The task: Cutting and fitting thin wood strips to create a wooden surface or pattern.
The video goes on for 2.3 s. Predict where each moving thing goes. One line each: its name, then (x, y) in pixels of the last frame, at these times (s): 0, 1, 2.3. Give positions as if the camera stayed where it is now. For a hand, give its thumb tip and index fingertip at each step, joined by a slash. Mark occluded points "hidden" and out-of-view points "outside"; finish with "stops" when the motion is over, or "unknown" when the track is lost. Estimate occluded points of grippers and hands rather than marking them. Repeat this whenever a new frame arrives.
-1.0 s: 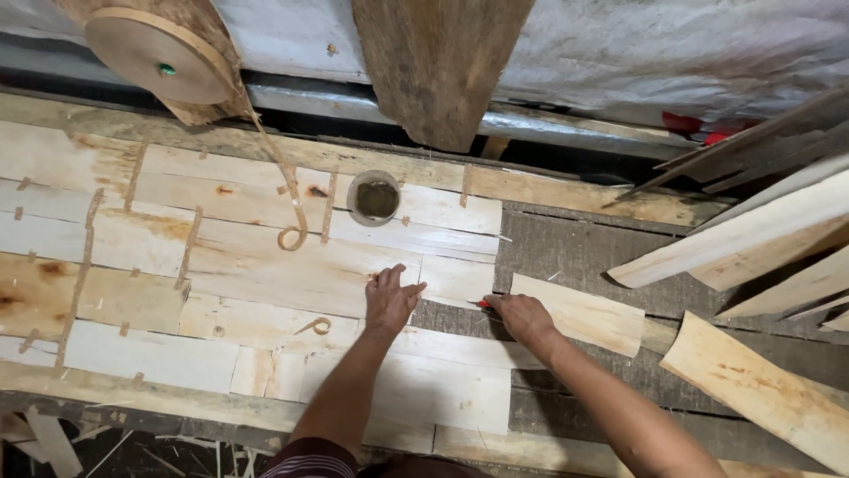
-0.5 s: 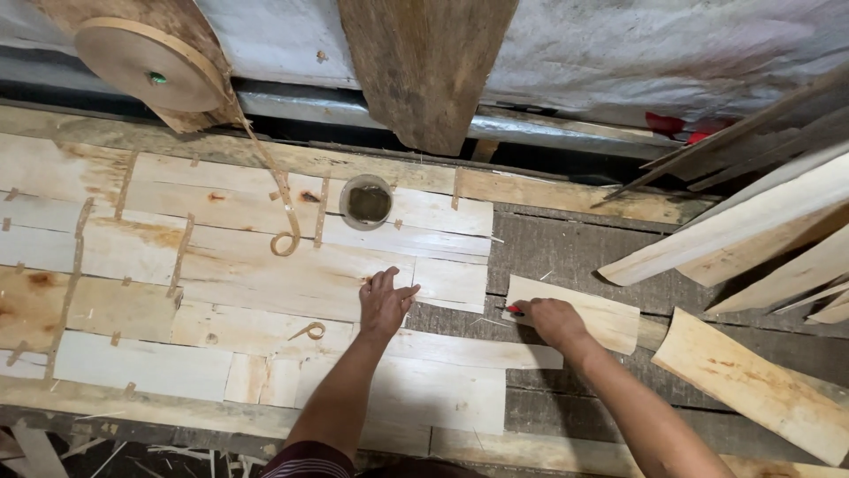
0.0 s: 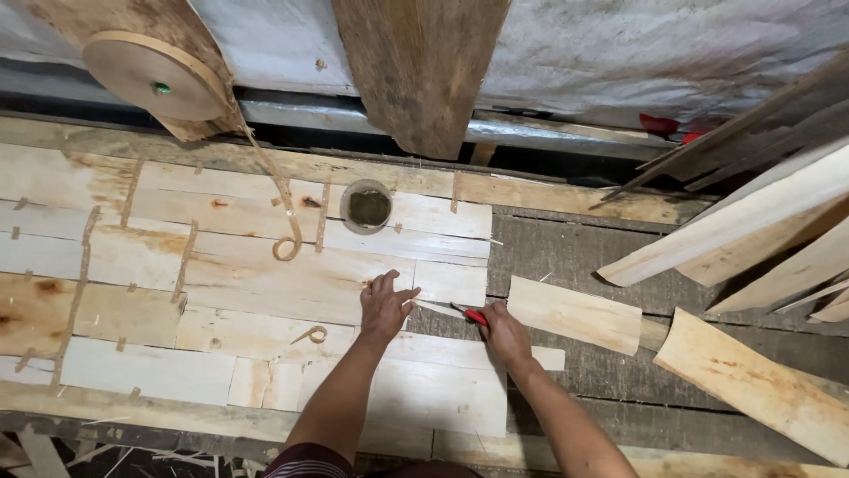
red utility knife: (472, 315) (475, 413) (637, 344)
thin pale veneer sliver: (443, 309) (439, 435) hidden
left hand: (412, 307)/(417, 293) (406, 304)/(419, 290) (500, 305)/(488, 288)
right hand: (480, 325)/(481, 314) (478, 430)/(468, 421) (619, 340)/(616, 344)

